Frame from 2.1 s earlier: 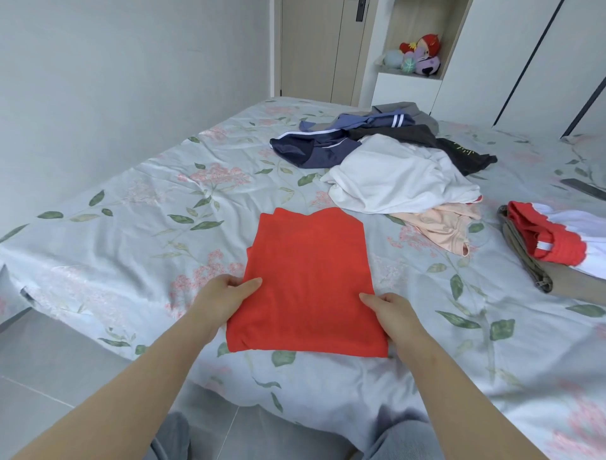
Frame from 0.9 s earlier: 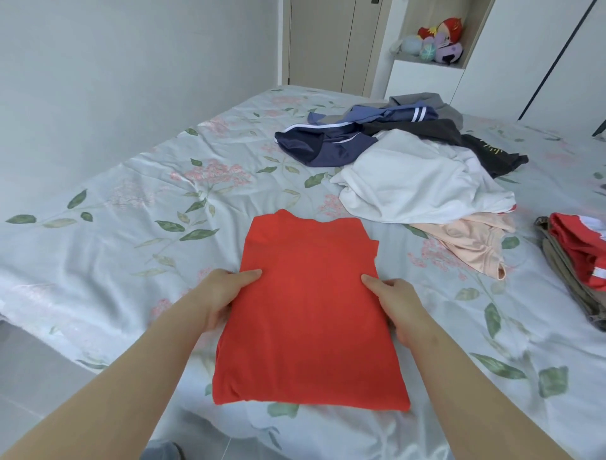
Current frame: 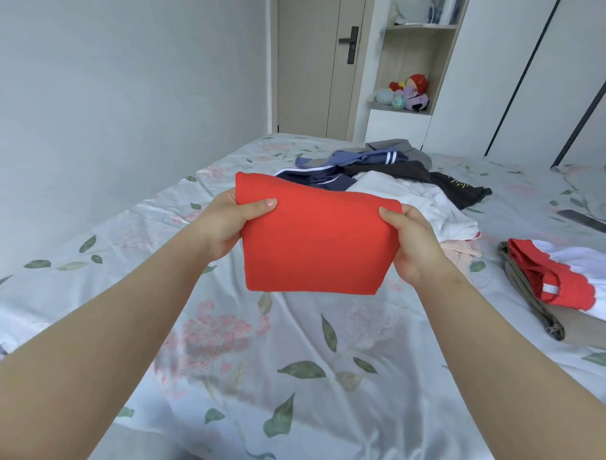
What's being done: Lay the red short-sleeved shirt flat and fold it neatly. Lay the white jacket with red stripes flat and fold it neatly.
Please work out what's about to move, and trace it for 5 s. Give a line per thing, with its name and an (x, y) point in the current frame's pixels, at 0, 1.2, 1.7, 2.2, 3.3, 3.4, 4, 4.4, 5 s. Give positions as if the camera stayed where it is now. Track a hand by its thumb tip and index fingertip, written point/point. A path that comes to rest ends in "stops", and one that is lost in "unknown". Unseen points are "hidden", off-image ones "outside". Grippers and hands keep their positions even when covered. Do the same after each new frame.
red short-sleeved shirt: (317, 237) (317, 336) (321, 331) (450, 316) outside outside outside stops
white jacket with red stripes: (417, 199) (417, 199) (417, 199) (417, 199) (417, 199) (417, 199) (417, 199) (417, 199) (401, 219)
left hand: (276, 203)/(277, 194) (260, 309)/(242, 314) (283, 295)/(282, 302) (388, 272)/(390, 283) (580, 277)/(579, 264) (589, 275)/(596, 263) (565, 288)/(565, 270) (418, 270)/(408, 261) (359, 264)/(354, 272)
right hand: (377, 212)/(381, 211) (380, 318)/(378, 326) (375, 306)/(365, 315) (524, 313)/(505, 309) outside outside outside (446, 282)/(453, 262) (442, 297)/(444, 280)

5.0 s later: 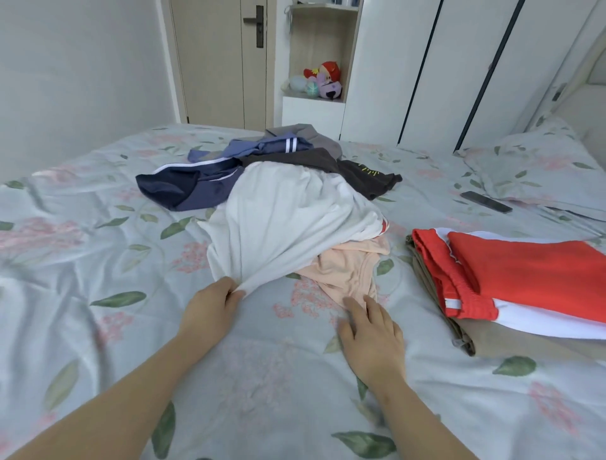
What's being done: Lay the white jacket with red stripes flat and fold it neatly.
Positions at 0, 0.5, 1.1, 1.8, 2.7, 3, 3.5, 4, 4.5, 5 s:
white jacket with red stripes: (289, 220) (243, 279) (194, 405) (239, 349) (272, 433) outside (240, 435) outside outside outside
left hand: (238, 287)/(229, 299) (218, 411)/outside outside outside/(175, 454) outside (131, 427)/(133, 401) (211, 456)/(220, 406) (209, 356)/(218, 380) (224, 377)/(242, 355) unknown
right hand: (343, 316)/(346, 291) outside/(315, 427) outside outside outside/(370, 434) outside outside/(374, 454) outside/(257, 454) outside (317, 446)/(307, 434)

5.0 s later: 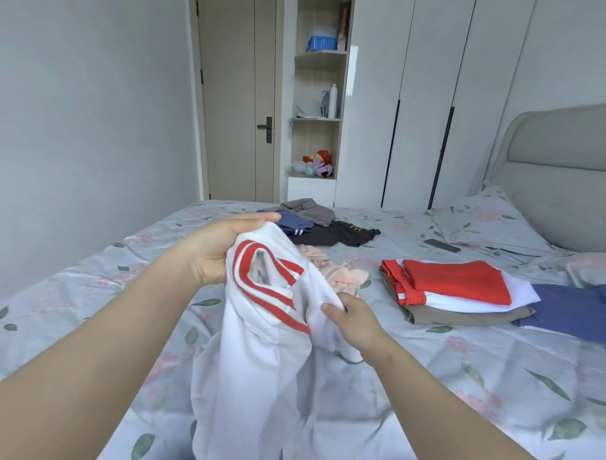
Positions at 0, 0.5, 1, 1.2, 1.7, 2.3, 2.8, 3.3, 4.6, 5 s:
white jacket with red stripes: (265, 337) (311, 358) (288, 353) (280, 343) (253, 368) (250, 370) (268, 316) (292, 308) (324, 188) (304, 269)
left hand: (272, 220)/(286, 221) (297, 271)/(303, 269) (234, 234)/(260, 251) (218, 257)/(231, 265) (191, 294)/(213, 313) (189, 296)/(213, 317) (210, 252)/(220, 252) (219, 206)/(225, 214) outside (222, 149)/(223, 153)
right hand: (324, 302)/(320, 303) (329, 242)/(330, 252) (351, 264)/(358, 278) (316, 251)/(322, 220) (308, 332)/(305, 331) (273, 327)/(272, 338) (314, 214)/(326, 217) (341, 167)/(361, 190) outside (376, 136)/(379, 145)

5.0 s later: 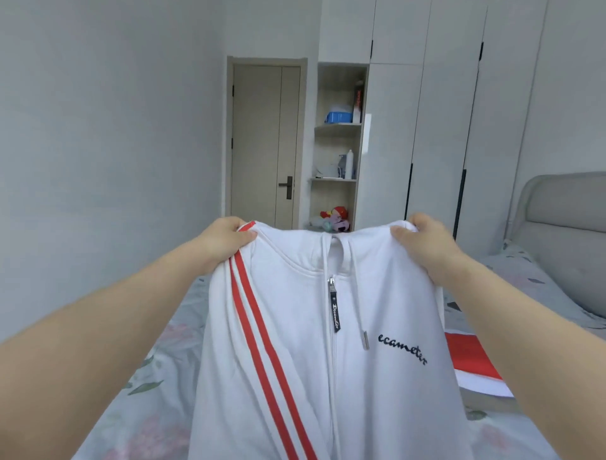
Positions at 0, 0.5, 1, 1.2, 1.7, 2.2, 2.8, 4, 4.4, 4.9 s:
white jacket with red stripes: (327, 351) (315, 386) (311, 405) (313, 395) (316, 399) (316, 370) (317, 381) stops
left hand: (255, 232)/(255, 236) (271, 333)/(272, 332) (291, 365)/(275, 366) (288, 342)/(282, 344) (295, 354)/(271, 341) (270, 298)/(268, 305) (319, 358)/(307, 345) (336, 401)/(322, 378) (336, 401)/(322, 378) (313, 384)/(314, 378)
right hand: (393, 225)/(396, 232) (357, 353)/(360, 355) (330, 370)/(336, 367) (337, 344)/(333, 346) (336, 358)/(344, 354) (351, 297)/(352, 298) (378, 370)/(382, 370) (432, 355)/(455, 359) (457, 336)/(460, 333) (360, 364)/(356, 353)

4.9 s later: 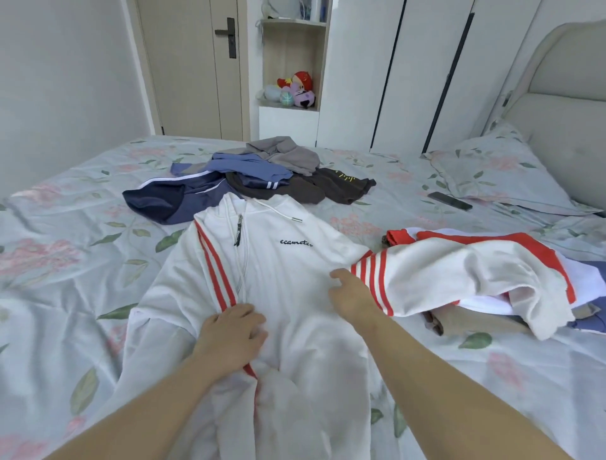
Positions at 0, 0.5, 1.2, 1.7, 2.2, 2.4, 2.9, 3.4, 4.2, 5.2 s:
white jacket with red stripes: (275, 313) (246, 318) (234, 311) (226, 312) (222, 376) (217, 415) (213, 379) (209, 355) (211, 453) outside
left hand: (267, 324)/(268, 311) (188, 275)/(188, 275) (172, 292)/(165, 290) (107, 301)/(117, 315) outside outside outside outside/(33, 446) outside outside
right hand: (335, 290)/(329, 273) (281, 308)/(281, 289) (277, 311)/(280, 288) (279, 323)/(280, 303) outside outside outside/(267, 383) (308, 405)/(294, 397) outside outside

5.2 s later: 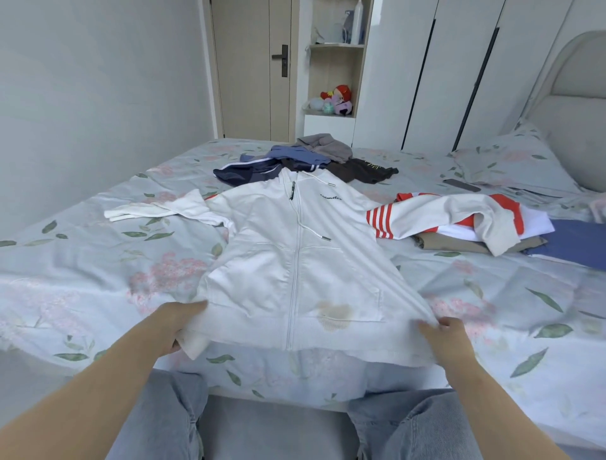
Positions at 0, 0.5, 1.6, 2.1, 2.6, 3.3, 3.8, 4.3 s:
white jacket with red stripes: (303, 258) (303, 260) (293, 257) (292, 254) (283, 234) (280, 229) (289, 228) (294, 227)
left hand: (211, 300)/(205, 308) (215, 291)/(212, 310) (176, 283)/(168, 299) (192, 257)/(174, 260) (205, 207)/(208, 222) (159, 200)/(160, 215) (252, 232)/(256, 222) (245, 224)/(253, 221)
right hand: (418, 322)/(428, 323) (411, 321)/(414, 296) (307, 287)/(313, 288) (287, 268)/(295, 253) (270, 239)/(278, 226) (269, 238)/(277, 222) (285, 231)/(296, 224) (332, 208)/(336, 220)

